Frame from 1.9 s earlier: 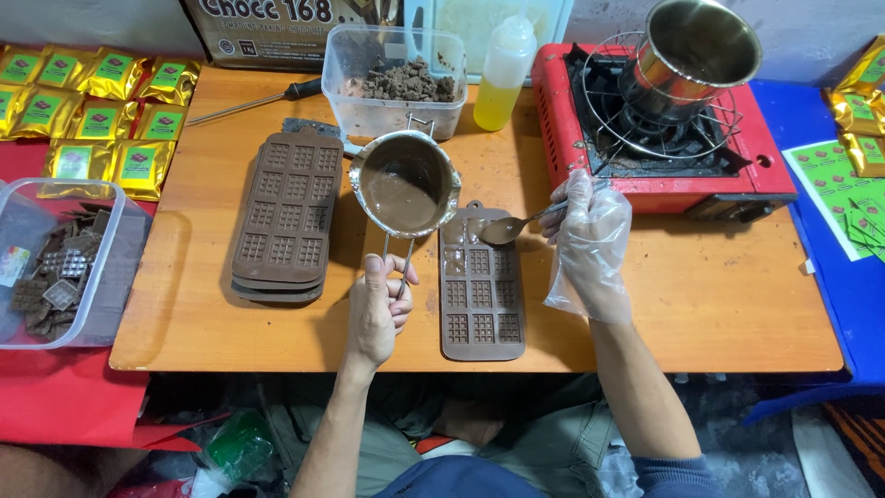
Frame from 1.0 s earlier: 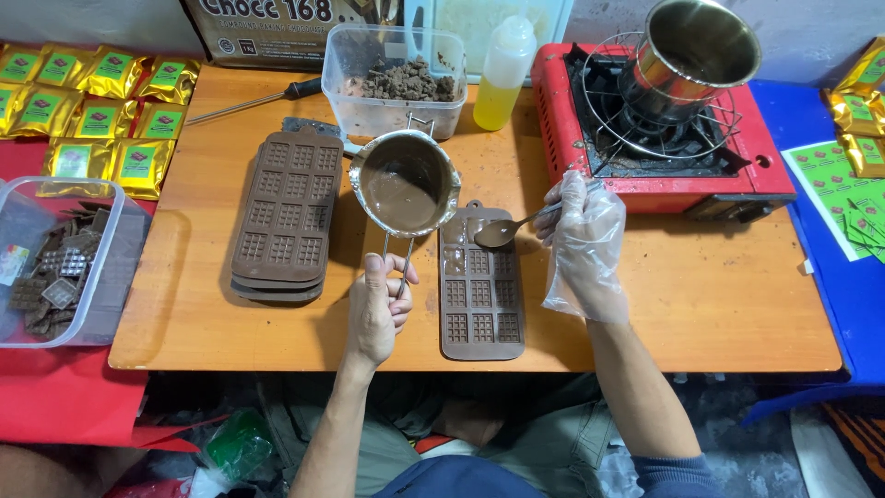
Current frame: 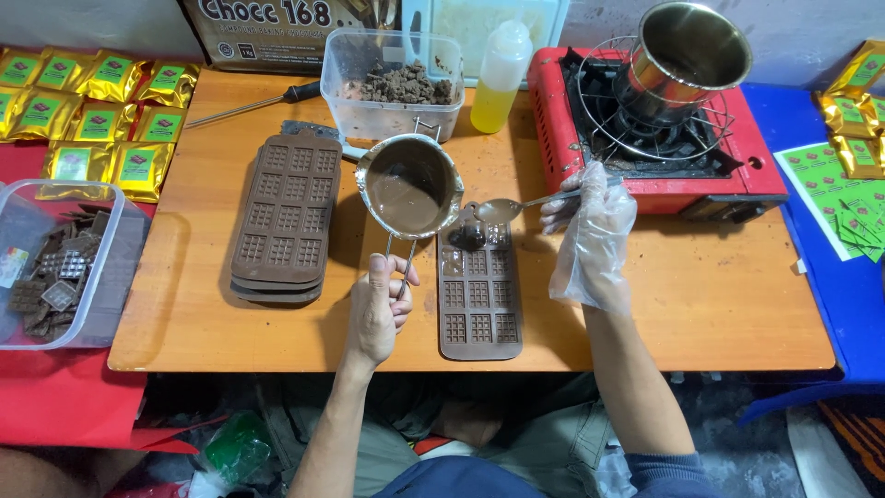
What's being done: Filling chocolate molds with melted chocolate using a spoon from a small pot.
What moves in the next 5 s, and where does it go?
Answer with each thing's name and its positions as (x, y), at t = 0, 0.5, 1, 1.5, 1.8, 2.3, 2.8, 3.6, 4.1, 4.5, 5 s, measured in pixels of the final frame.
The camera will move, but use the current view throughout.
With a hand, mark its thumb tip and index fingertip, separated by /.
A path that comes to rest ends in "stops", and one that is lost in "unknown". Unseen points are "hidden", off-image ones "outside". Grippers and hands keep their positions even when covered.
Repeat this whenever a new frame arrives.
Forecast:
metal spoon: (536, 202) (469, 202) (479, 210) (519, 200) (536, 209) (528, 215) (529, 217) (536, 215) (528, 210) stops
right hand: (591, 165)/(565, 188) (480, 203)/(485, 207) (489, 221)/(490, 218) (559, 178)/(531, 196) (585, 170)/(556, 197) (564, 176)/(540, 202) (565, 177)/(542, 203) (573, 174)/(548, 202) (556, 179)/(533, 202) (546, 183)/(529, 207) (557, 181)/(535, 205)

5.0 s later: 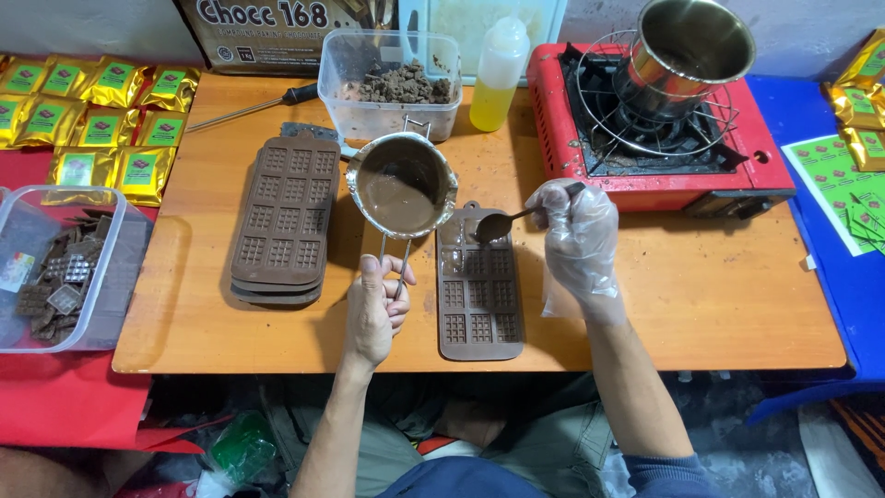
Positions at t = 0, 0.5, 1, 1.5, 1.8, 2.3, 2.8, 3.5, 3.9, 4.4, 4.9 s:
metal spoon: (526, 212) (543, 203) (459, 208) (444, 198) (441, 196) (458, 200) (453, 202) (449, 199) (451, 201) (454, 191) (464, 186)
right hand: (553, 178)/(532, 203) (587, 164)/(565, 188) (483, 204)/(483, 178) (478, 378)/(483, 317) (491, 327)/(484, 321) (487, 339)/(483, 335) (484, 339)/(484, 337) (478, 335)/(487, 334) (519, 217)/(539, 183) (456, 172)/(452, 175) (502, 176)/(491, 182)

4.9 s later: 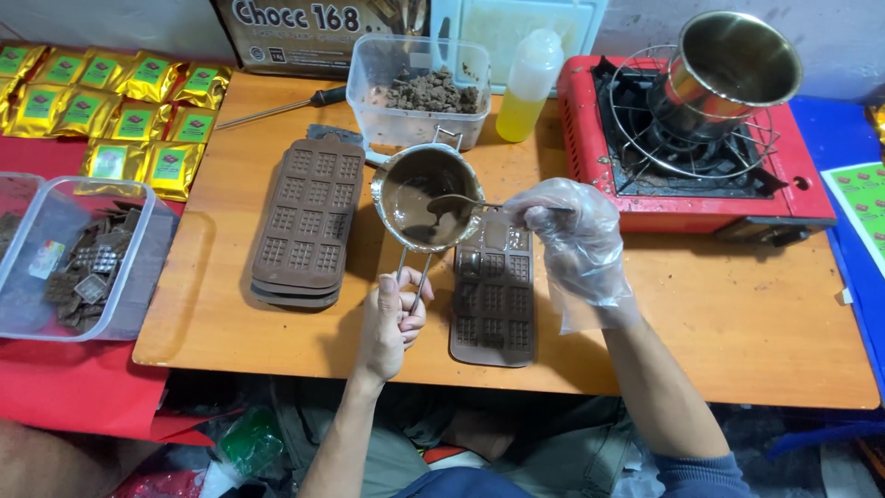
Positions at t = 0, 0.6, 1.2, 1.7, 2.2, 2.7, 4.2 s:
metal spoon: (488, 205) (484, 211) (479, 220) (474, 222) (483, 221) (545, 244) (569, 233)
right hand: (528, 198)/(516, 202) (523, 205)/(515, 207) (505, 205)/(499, 222) (508, 197)/(499, 204) (516, 198)/(511, 204) (599, 220)/(591, 226) (621, 217)/(603, 227)

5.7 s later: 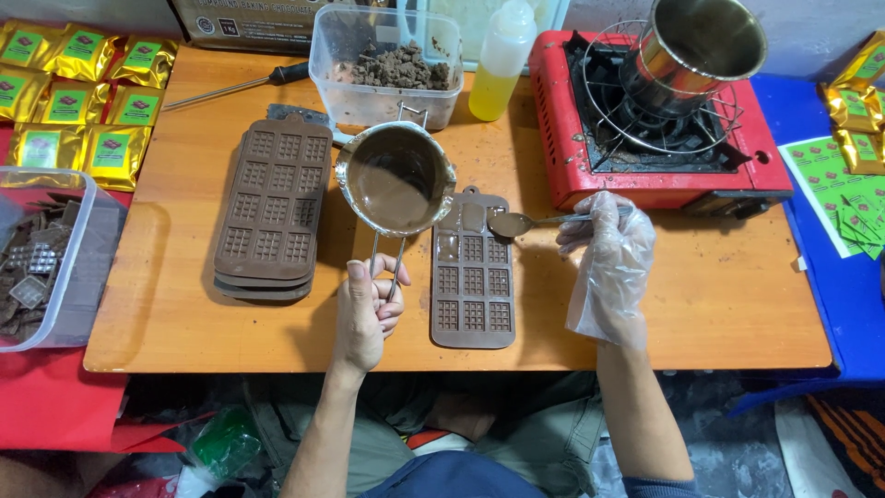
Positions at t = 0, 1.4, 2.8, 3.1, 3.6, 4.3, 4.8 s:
right hand: (595, 202)/(581, 212) (605, 206)/(590, 214) (610, 197)/(590, 211) (609, 193)/(590, 206) (606, 187)/(584, 202) (603, 180)/(577, 199) (600, 179)/(576, 198)

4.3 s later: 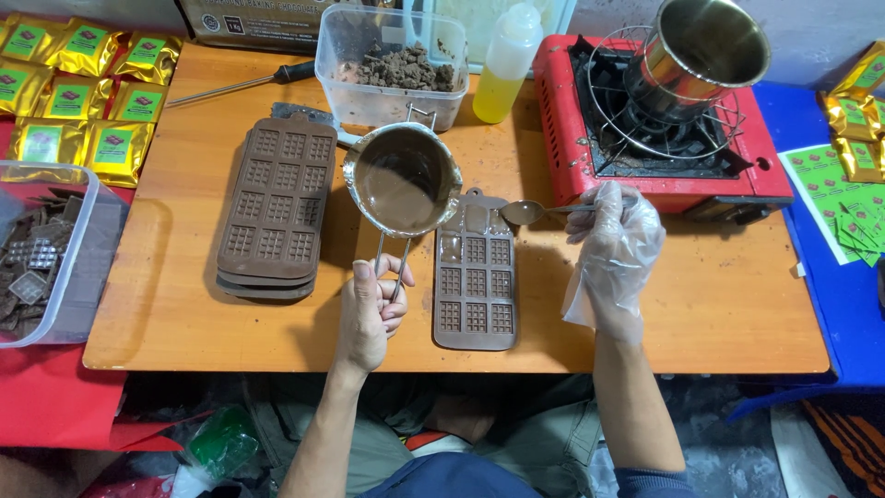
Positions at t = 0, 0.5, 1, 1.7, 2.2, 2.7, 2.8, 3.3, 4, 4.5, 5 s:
metal spoon: (559, 209) (555, 208) (553, 207) (550, 208) (554, 209) (558, 215) (559, 215) (564, 210) (560, 218) (560, 209) (422, 233)
right hand: (609, 184)/(583, 202) (606, 182)/(582, 201) (600, 180)/(578, 200) (598, 180)/(575, 200) (603, 184)/(580, 202) (606, 186)/(583, 207) (606, 187)/(584, 206) (621, 196)/(606, 203) (607, 210)/(595, 214) (616, 197)/(598, 204) (432, 264)/(453, 264)

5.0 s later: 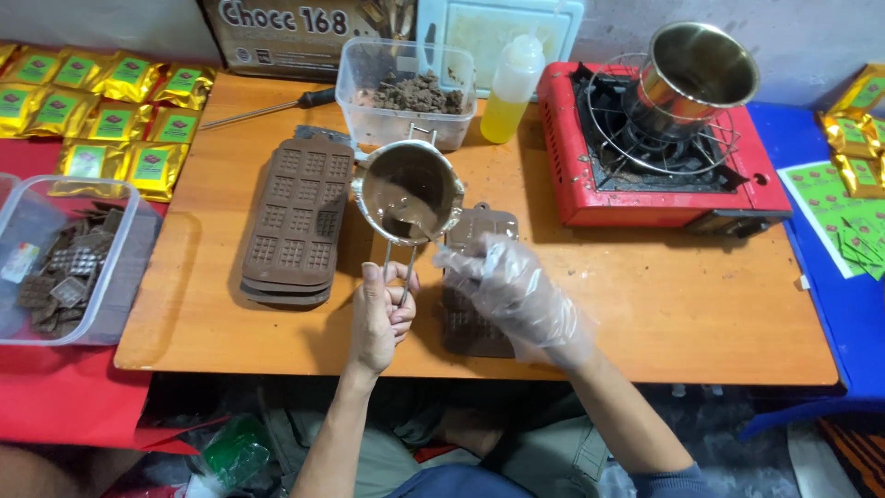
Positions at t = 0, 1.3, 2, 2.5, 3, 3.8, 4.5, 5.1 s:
brown silicone chocolate mold: (481, 281) (484, 267) (485, 264) stops
right hand: (442, 269)/(462, 270) (499, 323)/(495, 328) (492, 316)/(496, 325) (499, 310)/(508, 326) (496, 312)/(505, 326) (503, 312)/(508, 327) stops

